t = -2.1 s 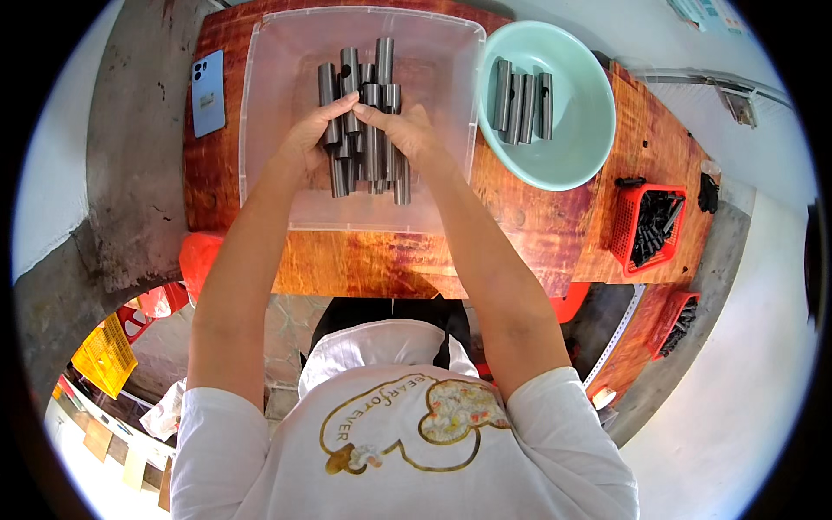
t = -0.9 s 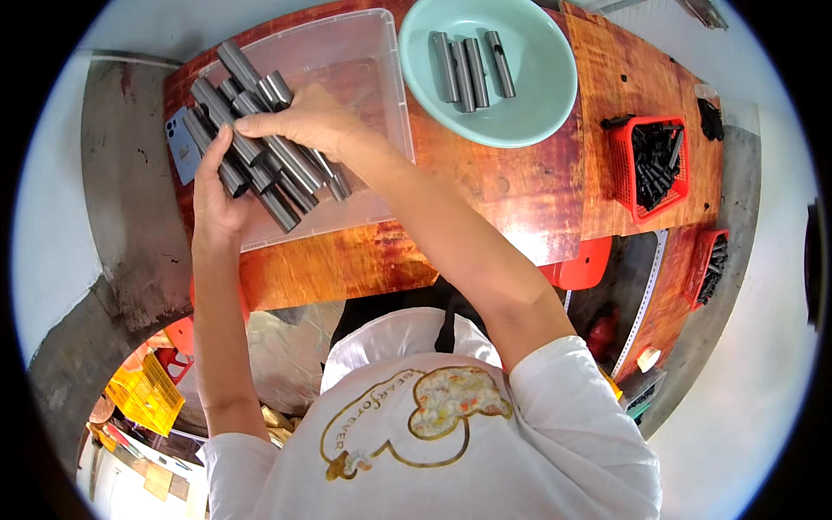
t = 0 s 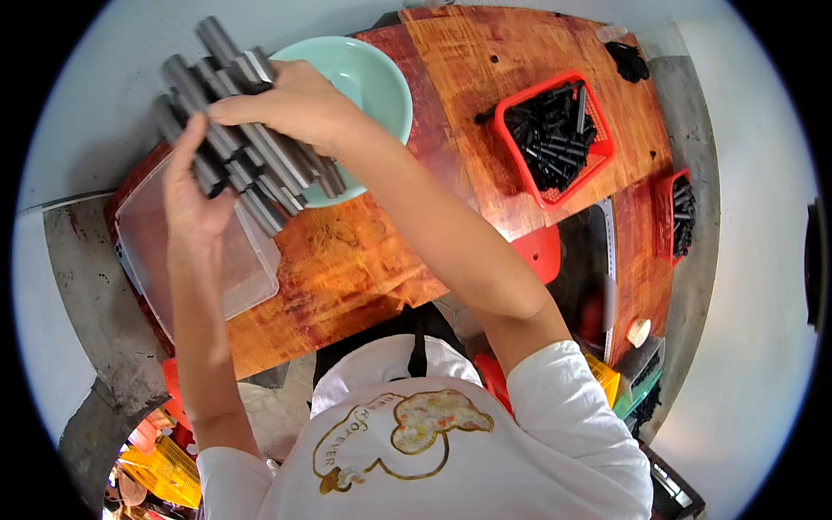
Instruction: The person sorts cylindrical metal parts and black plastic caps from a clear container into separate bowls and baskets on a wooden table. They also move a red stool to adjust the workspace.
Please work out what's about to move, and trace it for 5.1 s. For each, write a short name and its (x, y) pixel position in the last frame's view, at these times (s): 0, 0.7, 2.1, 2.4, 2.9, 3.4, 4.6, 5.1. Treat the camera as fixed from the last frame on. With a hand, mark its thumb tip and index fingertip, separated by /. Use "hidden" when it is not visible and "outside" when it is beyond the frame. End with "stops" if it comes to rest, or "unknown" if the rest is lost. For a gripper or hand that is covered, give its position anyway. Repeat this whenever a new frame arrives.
bundle of gray metal tubes: (243, 130) (312, 121) (316, 108) (351, 132) hidden hidden hidden hidden
left hand: (193, 117)/(217, 110) (293, 104)/(300, 109) (320, 159)/(290, 129) (374, 223)/(366, 185) (341, 355)/(343, 347) (454, 342)/(453, 333) (487, 305)/(479, 300) (429, 282)/(422, 283)
right hand: (223, 114)/(237, 102) (307, 101)/(313, 102) (323, 114)/(337, 91) (395, 182)/(403, 155) (441, 373)/(444, 367) (435, 397)/(432, 397) (524, 373)/(520, 375) (527, 375)/(523, 375)

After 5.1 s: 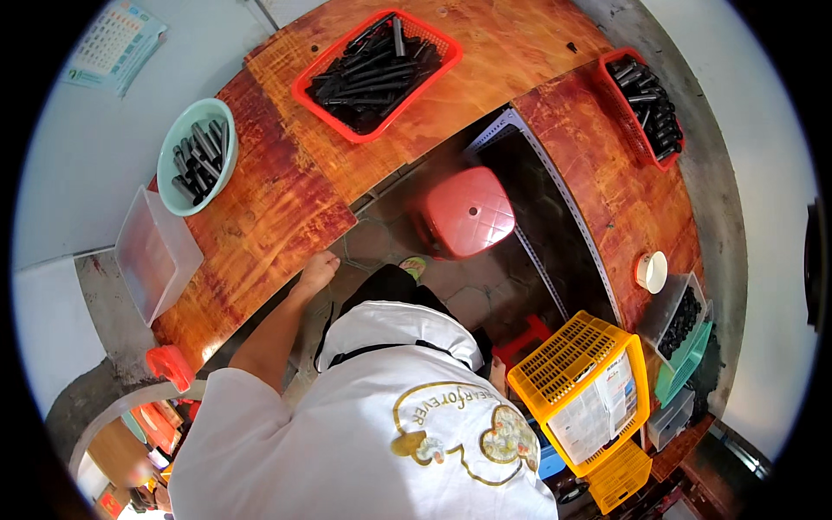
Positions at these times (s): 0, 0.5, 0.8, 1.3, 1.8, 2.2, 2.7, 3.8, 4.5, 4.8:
left hand: (336, 260)/(335, 264) (357, 257)/(354, 263) (361, 251)/(360, 256) (448, 246)/(444, 243) (659, 320)/(660, 312) (676, 312)/(685, 295) (677, 319)/(687, 311) (619, 282)/(620, 280) (641, 268)/(640, 264) (705, 268)/(702, 261)
right hand: (488, 353)/(485, 354) (483, 352)/(479, 352) (477, 358)/(474, 357) (507, 365)/(505, 365) (654, 350)/(659, 352) (677, 320)/(679, 336) (678, 331)/(685, 337) (684, 279)/(692, 271) (697, 296)/(696, 303) (690, 312)/(685, 318)

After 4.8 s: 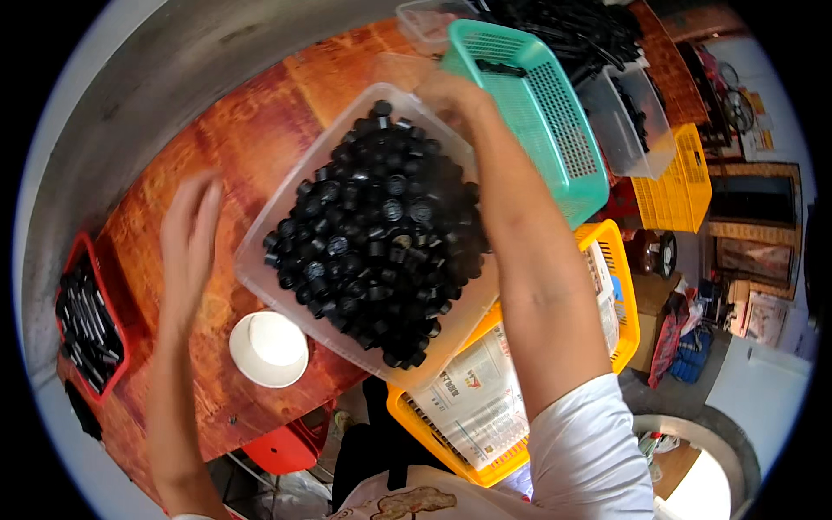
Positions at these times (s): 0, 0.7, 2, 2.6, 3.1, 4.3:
clear plastic lid with white label: (407, 75) (388, 62) (146, 257) (203, 384) (194, 378) (194, 378)
left hand: (216, 191)/(215, 179) (351, 68)/(345, 80) (168, 305)/(160, 304) (249, 402)/(223, 386) (314, 245)/(300, 215) (337, 256)/(304, 223)
right hand: (405, 93)/(422, 98) (404, 80)/(400, 86) (410, 174)/(420, 151) (437, 236)/(468, 195) (446, 218)/(461, 190) (464, 231)/(465, 218)

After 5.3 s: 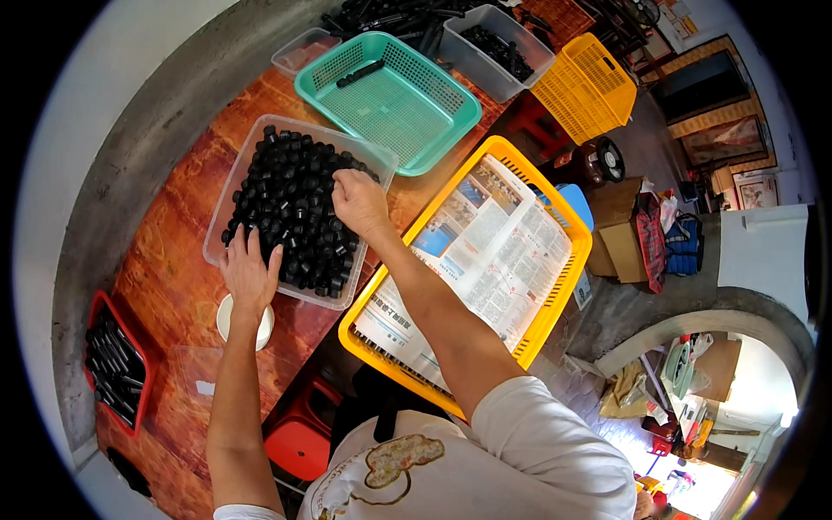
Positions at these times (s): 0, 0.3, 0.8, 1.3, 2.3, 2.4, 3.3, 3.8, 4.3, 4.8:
left hand: (277, 247)/(251, 228) (278, 246)/(252, 228) (310, 339)/(288, 309) (334, 376)/(330, 369) (303, 387)/(301, 385) (301, 383)/(299, 381) (280, 204)/(254, 209) (270, 195)/(254, 200) (272, 187)/(275, 186) (274, 190)/(279, 183)
right hand: (340, 184)/(338, 177) (341, 185)/(339, 178) (339, 181)/(343, 173) (339, 182)/(344, 175) (305, 199)/(331, 162) (305, 200)/(331, 163) (282, 208)/(309, 174) (284, 202)/(307, 179) (281, 186)/(298, 178) (286, 196)/(298, 184)

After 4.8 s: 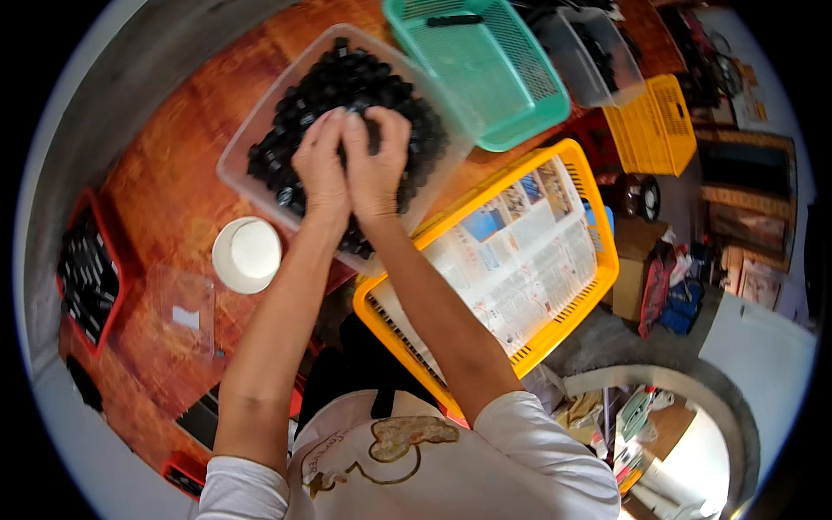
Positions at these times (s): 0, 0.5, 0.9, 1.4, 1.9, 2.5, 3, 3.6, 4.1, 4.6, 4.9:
handful of black plastic caps: (356, 139) (249, 237) (247, 238) (235, 252) (245, 253) stops
left hand: (334, 114)/(341, 108) (213, 244)/(226, 226) (221, 257)/(234, 245) (211, 269)/(220, 256) (154, 243)/(143, 235) (137, 197)/(128, 194) (184, 206)/(178, 201) (335, 99)/(305, 83) (328, 91)/(334, 90) (342, 87)/(341, 88) (336, 94)/(341, 92)
right hand: (347, 125)/(366, 116) (227, 252)/(240, 219) (228, 254)/(236, 246) (237, 248)/(234, 243) (372, 159)/(361, 150) (421, 202)/(411, 192) (408, 167)/(412, 145) (342, 112)/(383, 74) (340, 95)/(357, 87) (355, 83)/(356, 74) (347, 92)/(352, 83)

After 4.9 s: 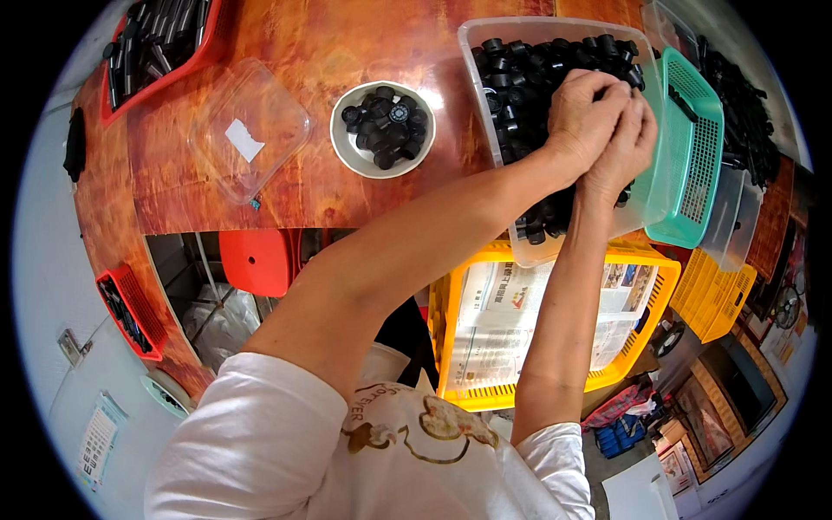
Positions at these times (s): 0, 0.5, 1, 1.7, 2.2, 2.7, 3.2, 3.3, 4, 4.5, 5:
white paper bowl: (382, 130) (382, 130) (382, 130) (382, 130) (382, 130) (389, 125) (389, 139) (372, 165) (208, 366) (207, 391) (209, 378)
handful of black plastic caps: (605, 104) (624, 112) (398, 120) (383, 113) (381, 123) hidden hidden hidden hidden hidden hidden
left hand: (630, 94)/(621, 91) (647, 114)/(640, 95) (374, 111)/(384, 95) (375, 101)/(379, 92) (336, 107)/(339, 87) (353, 139)/(362, 129) (353, 164)/(366, 146) (343, 190)/(351, 155) (224, 382)/(216, 360) (221, 400)/(219, 391) (220, 387)/(220, 377)
right hand: (638, 104)/(633, 94) (657, 124)/(645, 105) (392, 123)/(405, 102) (392, 106)/(398, 95) (426, 93)/(420, 81) (451, 98)/(446, 86) (461, 109)/(440, 98) (451, 128)/(427, 116) (212, 321)/(216, 312) (253, 341)/(256, 334) (333, 330)/(341, 323)

